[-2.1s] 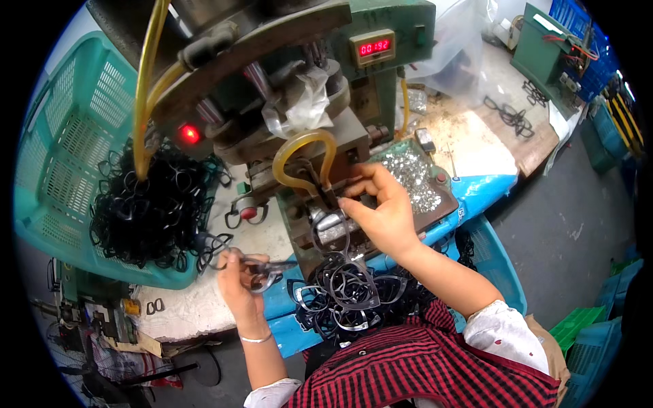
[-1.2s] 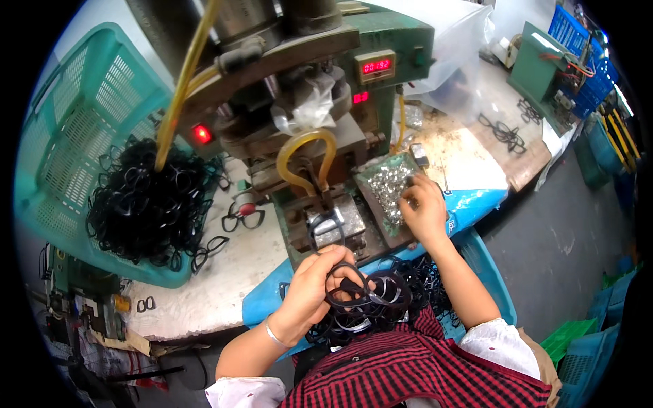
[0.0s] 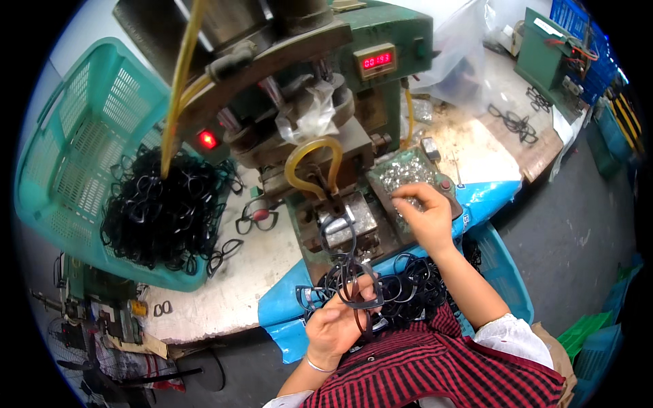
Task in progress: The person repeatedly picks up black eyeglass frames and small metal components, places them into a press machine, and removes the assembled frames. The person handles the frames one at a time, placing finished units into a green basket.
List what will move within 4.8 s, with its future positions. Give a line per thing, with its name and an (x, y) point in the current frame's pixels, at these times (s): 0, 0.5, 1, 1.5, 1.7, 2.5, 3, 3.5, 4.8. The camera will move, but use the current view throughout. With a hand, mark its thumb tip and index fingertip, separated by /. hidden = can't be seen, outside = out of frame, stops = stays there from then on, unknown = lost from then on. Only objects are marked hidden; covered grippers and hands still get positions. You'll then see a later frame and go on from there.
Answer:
black eyeglass frame: (357, 301) (364, 293) (343, 259) (347, 255) (353, 259) (353, 259) (353, 259) (353, 259) hidden
black eyeglass frame: (223, 256) (223, 256) (223, 256) (223, 256) (223, 256) (223, 256) (243, 235) (270, 253) (351, 261)
left hand: (341, 306)/(367, 275) (350, 290)/(375, 291) (346, 282)/(353, 273) (351, 271)/(352, 261) (287, 310)/(281, 301) (265, 287)/(262, 274) (247, 236)/(239, 240) (284, 276)/(291, 273) (224, 273)/(221, 269)
right hand: (397, 203)/(396, 195) (351, 205)/(356, 173) (392, 198)/(388, 182) (392, 197)/(390, 188) (416, 179)/(414, 173) (441, 208)/(440, 202) (355, 204)/(362, 171) (405, 205)/(406, 187) (404, 182)/(403, 174)

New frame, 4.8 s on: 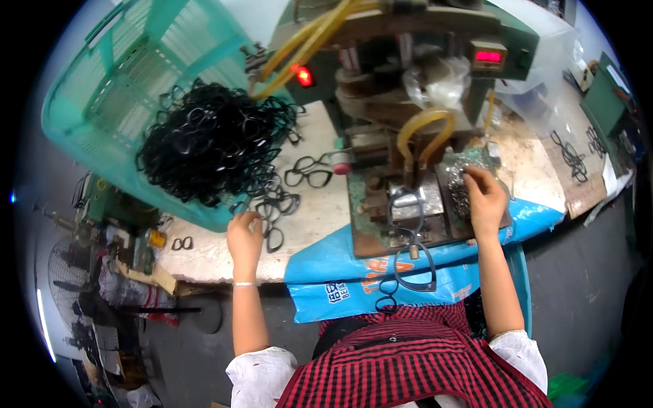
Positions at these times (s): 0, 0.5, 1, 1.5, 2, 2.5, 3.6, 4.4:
black eyeglass frame: hidden (290, 184) (293, 203) (412, 237) (409, 241) (411, 240) (411, 240) hidden
black eyeglass frame: hidden hidden hidden (294, 203) (294, 203) (294, 203) (294, 194) (420, 236)
left hand: (260, 222)/(257, 218) (289, 191)/(288, 190) (278, 215)/(287, 203) (405, 252)/(412, 246) (405, 255)/(415, 246) (252, 181)/(251, 176) (273, 207)/(279, 196) (401, 250)/(411, 244)
right hand: (466, 178)/(467, 170) (451, 192)/(452, 184) (414, 187)/(430, 151) (473, 195)/(477, 188) (487, 167)/(489, 165) (466, 178)/(472, 179) (419, 188)/(434, 156) (457, 192)/(461, 183)

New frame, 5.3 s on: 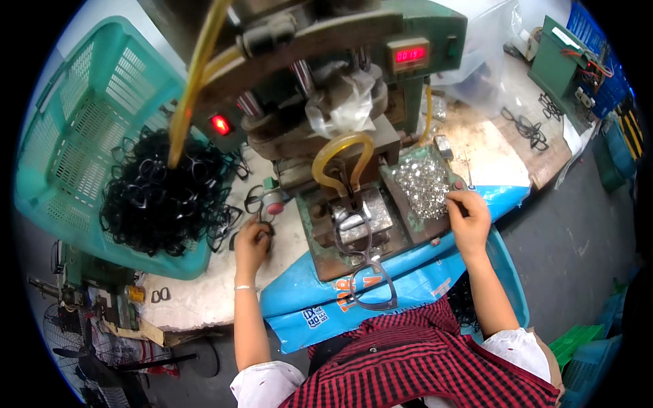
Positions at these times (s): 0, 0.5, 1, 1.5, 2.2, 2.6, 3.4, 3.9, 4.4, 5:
black eyeglass frame: (252, 235) (262, 239) (246, 295) (368, 258) (359, 273) (359, 273) (359, 273) hidden hidden hidden
black eyeglass frame: hidden hidden (259, 240) (259, 240) (259, 240) (261, 245) (245, 237) (364, 257) (402, 290) (402, 290)
left hand: (264, 236)/(267, 231) (255, 236)/(258, 236) (235, 318)/(236, 296) (362, 269)/(369, 263) (277, 351)/(275, 357) (257, 238)/(252, 243) (241, 246)/(245, 233) (363, 270)/(370, 263) (329, 272)/(330, 264) (268, 197)/(260, 188)
right hand: (451, 202)/(452, 198) (367, 204)/(370, 177) (361, 211)/(370, 173) (425, 192)/(428, 185) (416, 174)/(417, 167) (435, 193)/(436, 189) (357, 208)/(366, 169) (423, 194)/(426, 184) (421, 184)/(422, 181) (441, 203)/(442, 197)

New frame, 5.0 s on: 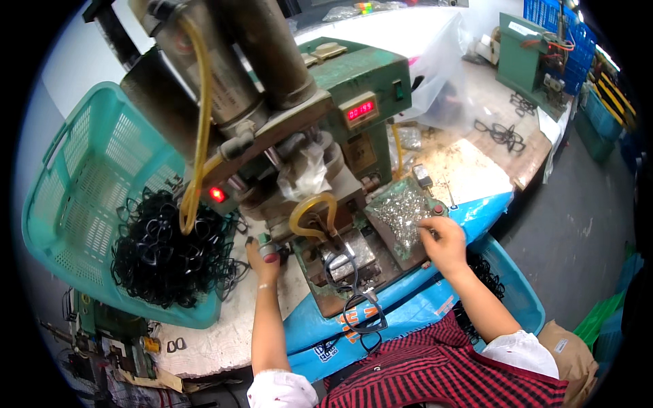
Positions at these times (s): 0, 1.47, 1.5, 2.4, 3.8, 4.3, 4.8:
black eyeglass frame: (263, 248) (359, 286) (360, 287) (345, 341) stops
black eyeglass frame: hidden (229, 278) (229, 278) (249, 278) (357, 289) stops
left hand: (270, 248)/(261, 240) (356, 300)/(360, 291) (357, 300)/(360, 291) (260, 279)/(257, 279) (358, 300)/(363, 292) (267, 326)/(261, 314) (257, 289)/(252, 282)
right hand: (423, 229)/(423, 224) (411, 222)/(411, 215) (410, 220)/(411, 215) (449, 231)/(449, 228) (412, 225)/(413, 218) (420, 219)/(417, 212) (402, 219)/(400, 213)

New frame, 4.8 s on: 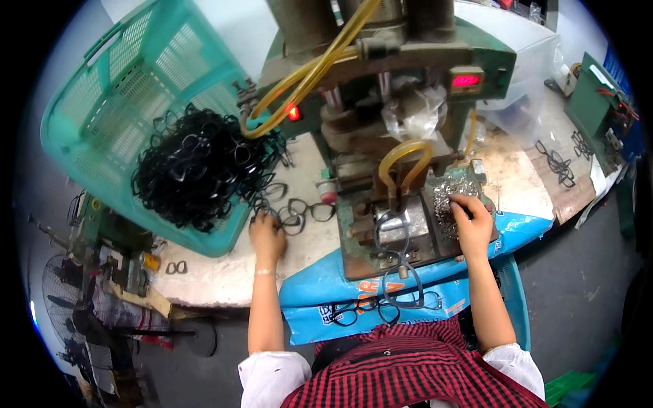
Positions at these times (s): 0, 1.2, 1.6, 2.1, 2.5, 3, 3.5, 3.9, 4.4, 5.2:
black eyeglass frame: (266, 217) (398, 267) (399, 260) (399, 261) (399, 261) (399, 261) (399, 261) hidden hidden hidden
black eyeglass frame: hidden (286, 234) (286, 234) (286, 234) (267, 216) (292, 222) (312, 207) (401, 258) (398, 262) (398, 262)
black eyeglass frame: hidden hidden hidden hidden hidden hidden hidden (308, 209) (308, 209) (276, 215)
left hand: (280, 231)/(277, 223) (400, 255)/(402, 267) (398, 245)/(403, 262) (271, 232)/(272, 218) (264, 224)/(265, 219) (285, 219)/(291, 223) (298, 212)/(305, 210) (393, 270)/(403, 264) (267, 234)/(262, 221) (279, 218)/(280, 223)
right hand: (454, 205)/(453, 199) (429, 212)/(432, 192) (439, 211)/(442, 204) (462, 202)/(464, 200) (482, 225)/(483, 220) (410, 209)/(419, 185) (399, 219)/(415, 182) (457, 215)/(461, 207) (466, 211)/(467, 206) (441, 201)/(439, 192)

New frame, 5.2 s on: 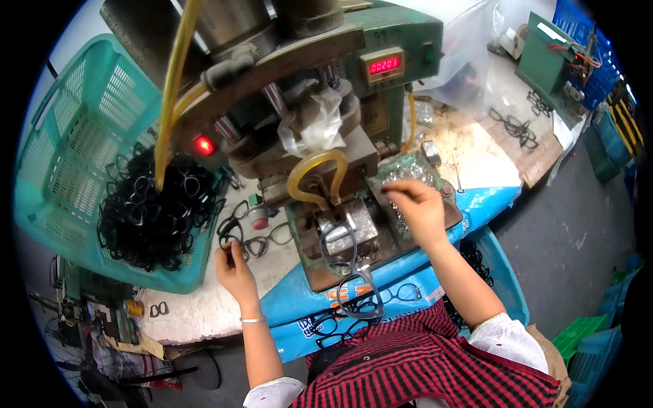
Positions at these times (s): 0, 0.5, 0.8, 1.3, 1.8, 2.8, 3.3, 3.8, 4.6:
black eyeglass frame: (231, 241) (241, 245) (227, 246) (332, 246) (338, 254) (349, 269) (349, 269) hidden hidden
black eyeglass frame: (268, 241) (268, 241) (268, 241) hidden hidden (265, 263) (227, 237) (353, 265) hidden
left hand: (235, 243)/(237, 248) (236, 249)/(236, 244) (238, 249)/(241, 239) (344, 279)/(347, 269) (299, 266)/(281, 230) (251, 250)/(258, 250) (211, 223)/(226, 219) (350, 257)/(360, 266) (263, 272)/(259, 266)
right hand: (390, 195)/(386, 185) (353, 212)/(361, 179) (349, 229)/(352, 185) (398, 206)/(399, 197) (416, 195)/(417, 189) (364, 205)/(361, 193) (347, 219)/(356, 179) (420, 191)/(422, 185) (393, 196)/(392, 189)

